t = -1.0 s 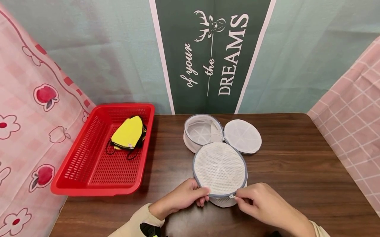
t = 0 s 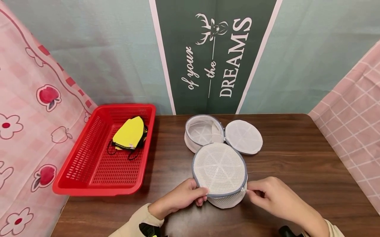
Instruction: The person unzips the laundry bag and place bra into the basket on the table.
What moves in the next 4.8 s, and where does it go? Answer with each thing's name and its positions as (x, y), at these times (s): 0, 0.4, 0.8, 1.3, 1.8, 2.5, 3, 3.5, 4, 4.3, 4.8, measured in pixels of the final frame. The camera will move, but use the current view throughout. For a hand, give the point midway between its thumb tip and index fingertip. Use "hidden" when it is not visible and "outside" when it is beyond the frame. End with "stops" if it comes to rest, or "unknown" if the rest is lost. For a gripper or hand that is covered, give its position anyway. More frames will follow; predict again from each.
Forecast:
left hand: (210, 199) (209, 200) (209, 201) (209, 201) (209, 202) (209, 202) (207, 198) (204, 189) (203, 185) stops
right hand: (258, 199) (260, 196) (262, 190) (262, 186) (266, 179) (265, 177) (267, 180) (266, 188) (264, 194) (262, 197) (254, 201)

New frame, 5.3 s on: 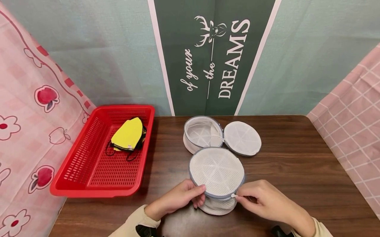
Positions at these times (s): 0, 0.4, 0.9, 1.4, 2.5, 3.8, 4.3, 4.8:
right hand: (246, 206) (241, 208) (238, 208) (239, 209) (250, 202) (260, 194) (262, 192) (264, 189)

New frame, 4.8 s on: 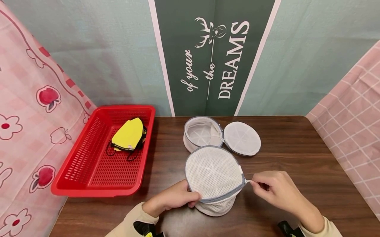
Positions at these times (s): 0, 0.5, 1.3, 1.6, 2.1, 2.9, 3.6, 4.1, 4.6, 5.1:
left hand: (202, 202) (203, 201) (203, 197) (198, 186) (191, 175) (194, 179) (198, 185) (200, 184) (202, 185) (205, 184)
right hand: (263, 189) (261, 189) (261, 188) (263, 188) (253, 184) (223, 193) (216, 196) stops

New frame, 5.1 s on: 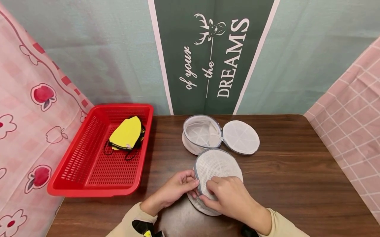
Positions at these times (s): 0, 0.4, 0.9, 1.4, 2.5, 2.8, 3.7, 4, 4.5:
right hand: (212, 199) (213, 198) (217, 195) (226, 189) (281, 173) (293, 174) (297, 183) (291, 186) (284, 192)

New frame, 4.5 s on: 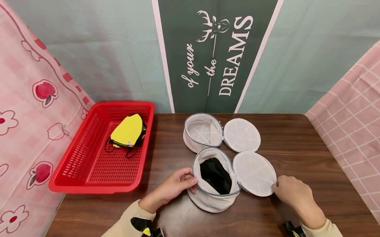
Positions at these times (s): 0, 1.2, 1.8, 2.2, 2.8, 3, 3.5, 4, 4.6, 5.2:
left hand: (202, 183) (198, 179) (197, 166) (208, 157) (227, 159) (229, 164) (220, 173) (220, 169) (220, 168) (219, 165)
right hand: (285, 191) (268, 186) (245, 195) (245, 197) (244, 198) stops

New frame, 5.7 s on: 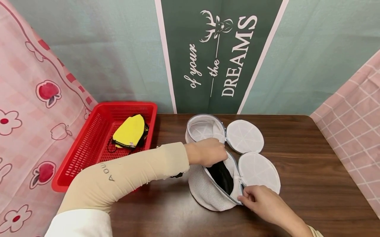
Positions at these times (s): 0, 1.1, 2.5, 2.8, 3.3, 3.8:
black fabric masks with straps: (221, 175) (228, 160) (232, 135) (228, 131) (193, 129) (165, 127)
left hand: (220, 161) (225, 141) (224, 114) (218, 112) (184, 112) (156, 113)

